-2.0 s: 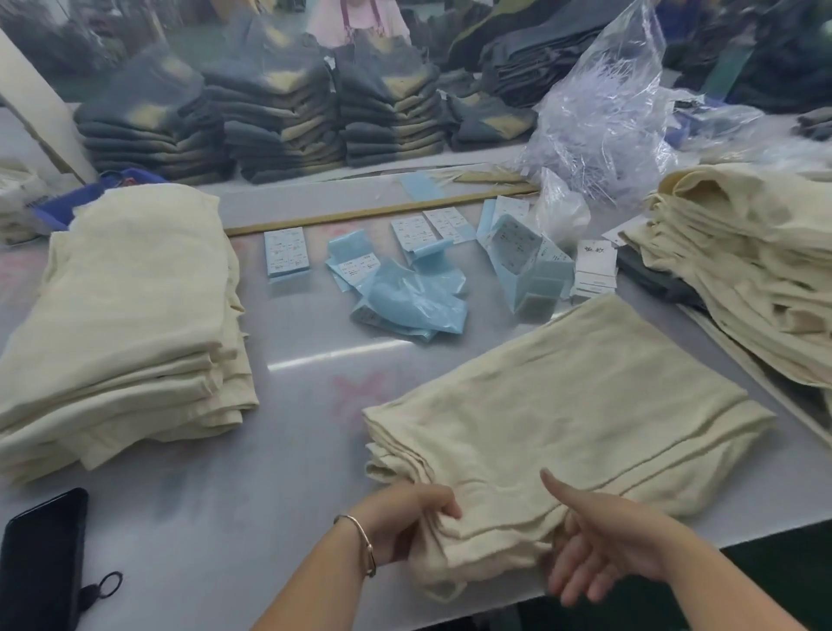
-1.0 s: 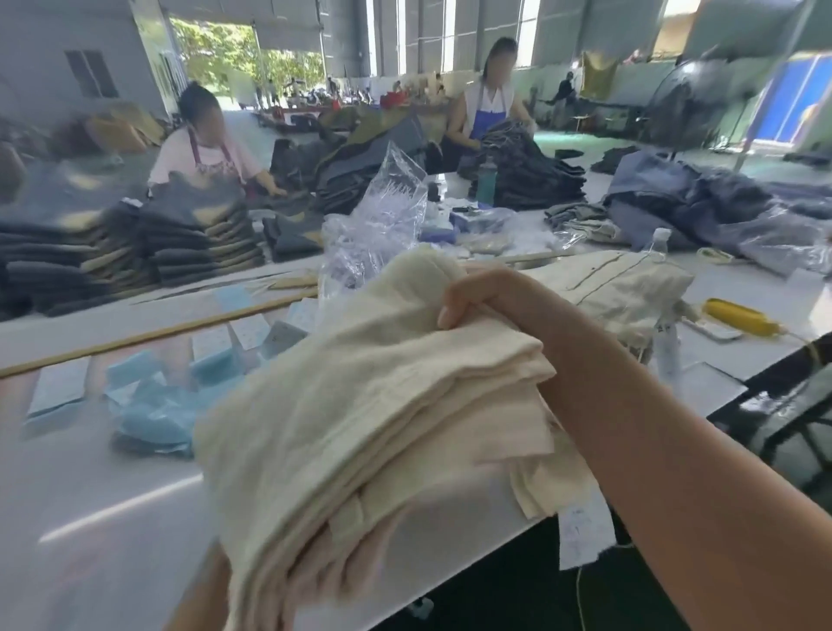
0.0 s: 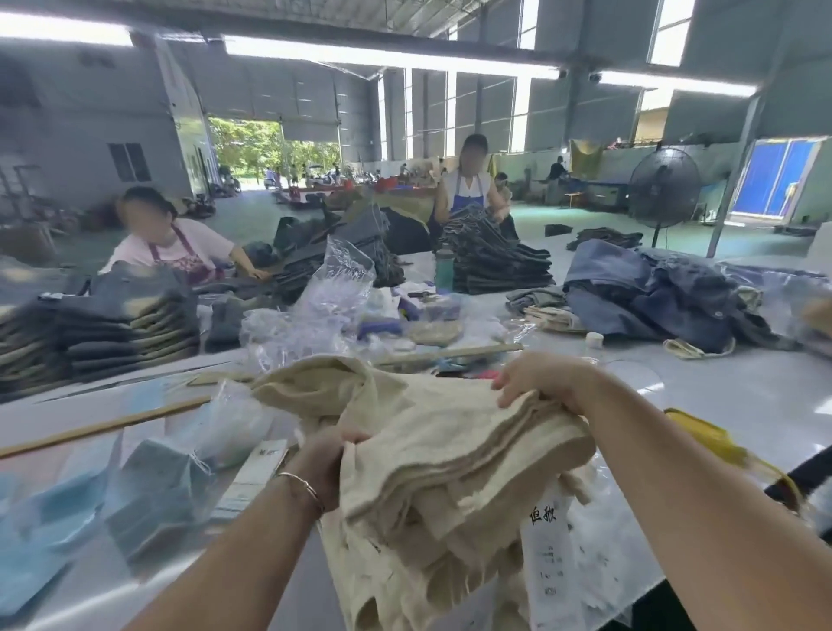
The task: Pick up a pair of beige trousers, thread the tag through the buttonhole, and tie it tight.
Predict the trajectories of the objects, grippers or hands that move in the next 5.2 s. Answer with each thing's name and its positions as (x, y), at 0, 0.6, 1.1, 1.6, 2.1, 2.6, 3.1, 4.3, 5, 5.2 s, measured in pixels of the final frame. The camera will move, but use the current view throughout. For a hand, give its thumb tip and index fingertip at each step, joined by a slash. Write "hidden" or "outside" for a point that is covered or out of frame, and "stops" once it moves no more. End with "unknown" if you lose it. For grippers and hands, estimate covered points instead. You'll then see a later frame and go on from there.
folded beige trousers: (435, 436) (435, 420) (431, 447) (228, 402) stops
left hand: (372, 443)/(391, 456) (369, 350)/(381, 348) (342, 428)/(341, 428) (198, 537)/(203, 546) outside outside outside outside outside outside
right hand: (496, 398)/(492, 387) (513, 389)/(495, 359) (521, 402)/(500, 393) (162, 576)/(160, 537) outside outside outside outside outside outside/(159, 609)

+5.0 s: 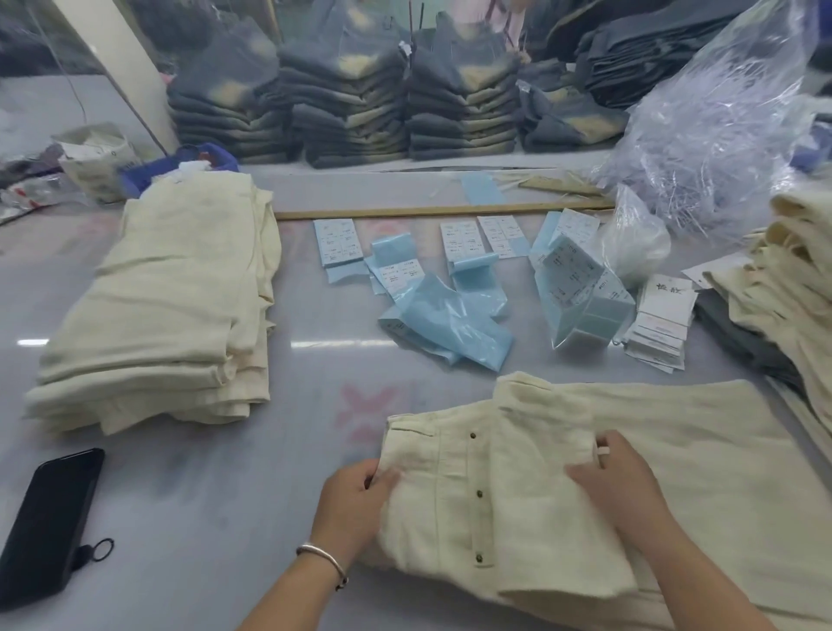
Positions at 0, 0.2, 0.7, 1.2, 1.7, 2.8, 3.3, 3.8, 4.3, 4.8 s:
folded beige trousers: (605, 494) (588, 494) (580, 481) (558, 469) (561, 473) (568, 475) (577, 477) (583, 485) (580, 433) (580, 433)
left hand: (395, 472)/(370, 492) (380, 446)/(377, 467) (451, 517)/(458, 504) (388, 461)/(371, 449) (439, 459)/(424, 439) (408, 471)/(415, 477) (418, 473)/(417, 475) (358, 458)/(357, 470) (366, 359)/(369, 364) (398, 261)/(399, 255)
right hand: (566, 469)/(580, 455) (634, 462)/(653, 419) (393, 453)/(397, 432) (403, 437)/(413, 437) (436, 458)/(428, 435) (438, 430)/(399, 428) (440, 433)/(401, 423) (540, 422)/(518, 411) (512, 407)/(498, 402) (466, 314)/(458, 288)

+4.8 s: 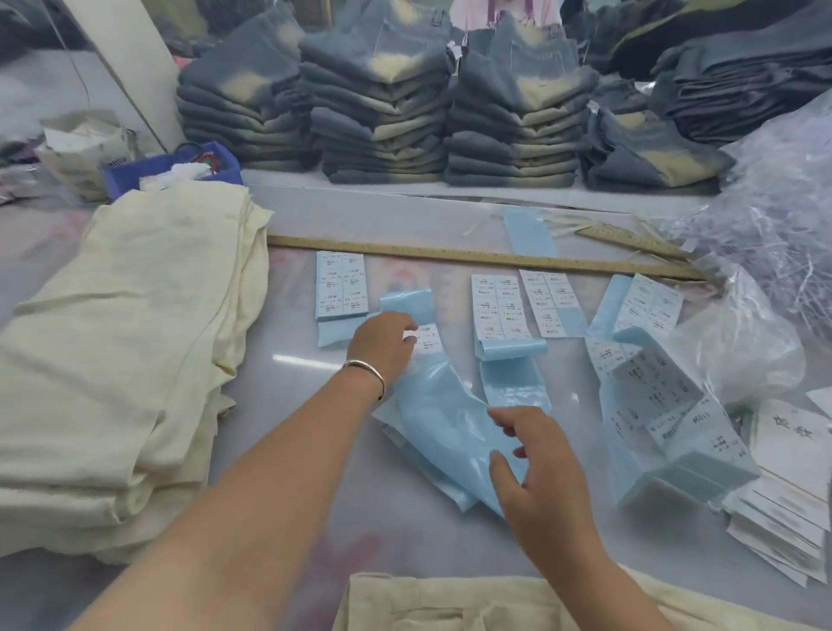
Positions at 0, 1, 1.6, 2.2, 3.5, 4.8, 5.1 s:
small white size sticker: hidden (426, 340) (424, 336) (429, 332) (417, 330) (768, 614) outside
white tag string: hidden hidden hidden hidden hidden (757, 415) outside
left hand: (409, 331)/(412, 322) (427, 338)/(419, 329) (412, 331)/(407, 330) (421, 323)/(412, 314) (396, 329)/(396, 329) (761, 621)/(791, 614) (780, 628)/outside
right hand: (494, 455)/(486, 413) (445, 341)/(442, 336) (418, 319)/(425, 326) (417, 308)/(422, 313) (431, 259)/(439, 274) (817, 384)/(809, 393) outside

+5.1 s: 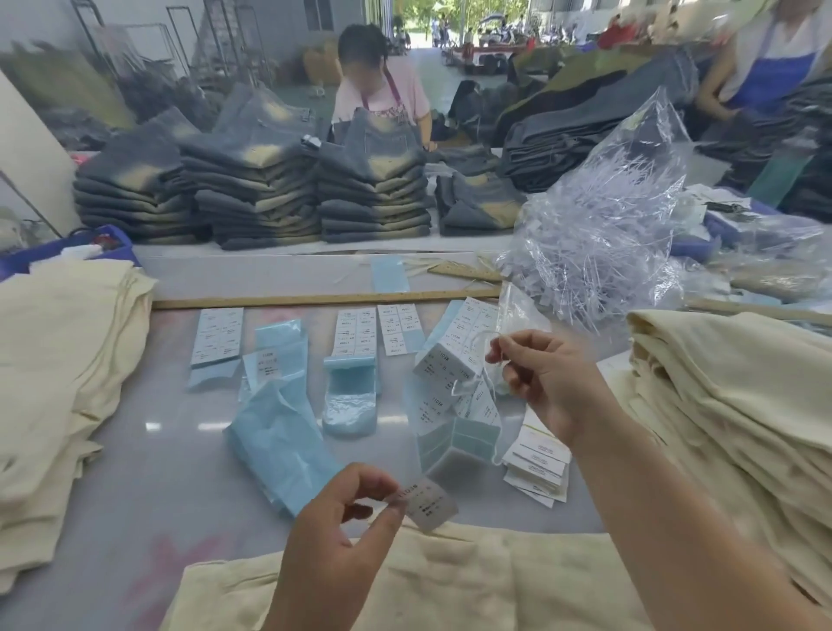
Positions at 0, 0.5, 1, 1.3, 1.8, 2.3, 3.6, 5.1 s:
small white size sticker: (426, 503) (251, 568) outside outside (335, 551) (268, 615) (308, 600) (510, 497)
white tag string: (478, 351) (336, 532) (478, 421) (468, 436) (360, 498) (261, 581) (450, 523) hidden
left hand: (409, 499)/(402, 490) (226, 561)/(219, 549) (211, 619)/(203, 620) (244, 622)/(238, 624) (306, 539)/(302, 533) (260, 571)/(246, 572) (284, 580)/(285, 576) (492, 482)/(493, 478)
right hand: (497, 344)/(493, 347) (349, 496)/(334, 496) (493, 382)/(478, 382) (495, 398)/(488, 399) (377, 510)/(370, 518) (269, 577)/(257, 589) (469, 535)/(440, 527) (535, 401)/(560, 383)

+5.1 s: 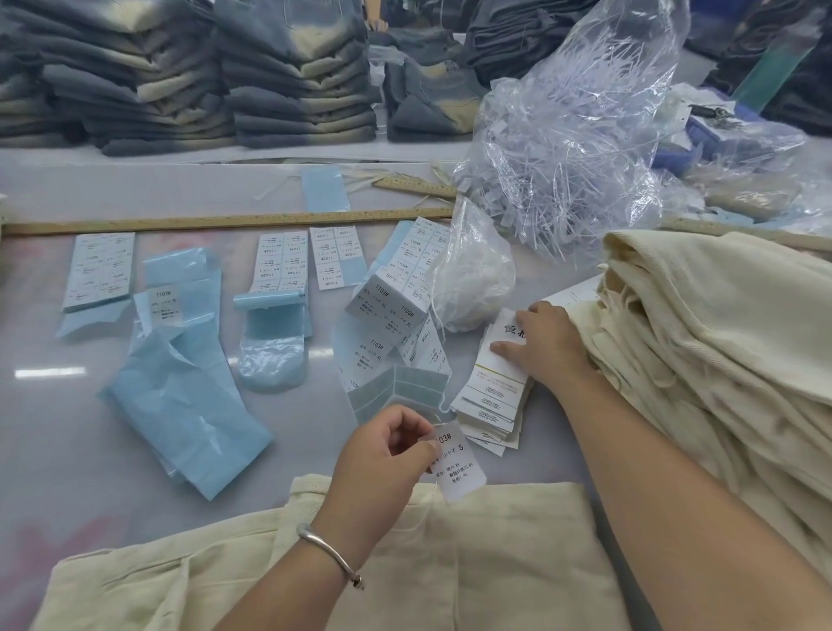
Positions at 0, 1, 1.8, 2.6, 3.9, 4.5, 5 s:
small white size sticker: (455, 462) (450, 474) (300, 553) outside outside outside outside
white tag string: hidden hidden hidden hidden hidden (383, 527) (358, 512)
white printed hang tag: (507, 343) (514, 338) (269, 625) hidden outside outside outside
left hand: (434, 444)/(435, 441) (431, 456)/(430, 451) (274, 574)/(252, 566) outside outside/(250, 630) (270, 590)/(263, 560) (221, 573)/(221, 587)
right hand: (490, 339)/(519, 316) (510, 343)/(517, 329) (360, 514)/(322, 518) outside outside (372, 541)/(392, 523) (356, 509)/(340, 542)

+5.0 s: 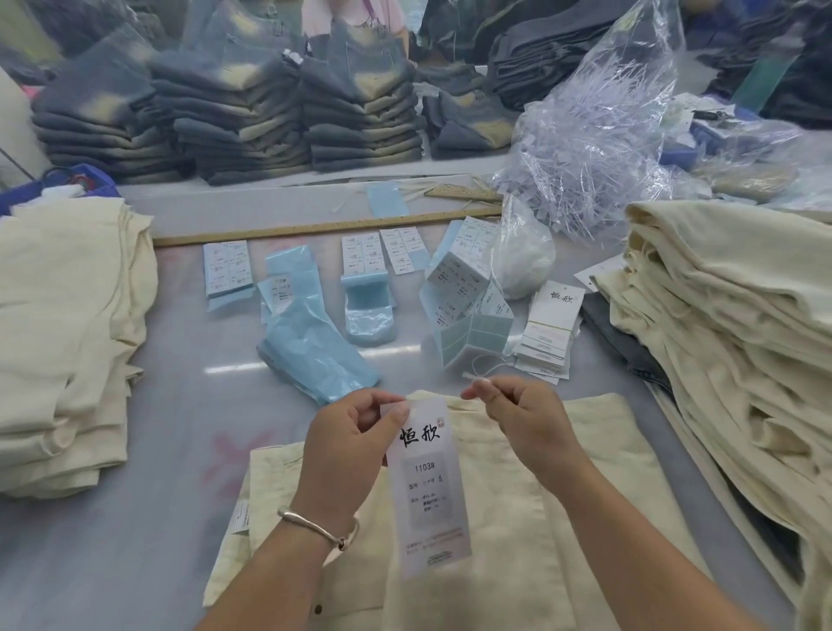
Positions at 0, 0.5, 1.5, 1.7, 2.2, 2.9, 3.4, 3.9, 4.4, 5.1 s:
folded beige trousers: (487, 527) (487, 527) (487, 527) (487, 527) (487, 527) (487, 527) (487, 527) (504, 516) stops
small white size sticker: (428, 488) (430, 531) (291, 595) (286, 586) hidden hidden hidden hidden (400, 490) (354, 464)
white tag string: (476, 379) (434, 450) (290, 484) (289, 474) (311, 463) (377, 458) (358, 462) (331, 477) (310, 488) (275, 473)
white printed hang tag: (428, 485) (427, 528) (288, 591) (284, 588) (291, 491) (366, 458) (435, 552) (460, 495) (412, 488) (361, 459)
left hand: (403, 404)/(407, 408) (405, 421)/(411, 414) (280, 465)/(291, 461) (277, 478)/(288, 474) (305, 472)/(299, 460) (296, 414)/(288, 428) (355, 443)/(350, 444) (352, 552)/(337, 490) (242, 498)/(235, 461) (264, 468)/(268, 467)
right hand: (475, 376)/(465, 398) (434, 435)/(426, 459) (290, 496)/(294, 479) (293, 477)/(286, 477) (311, 476)/(303, 485) (451, 488)/(456, 497) (344, 449)/(359, 469) (377, 487)/(384, 494) (316, 495)/(327, 503) (270, 493)/(279, 508)

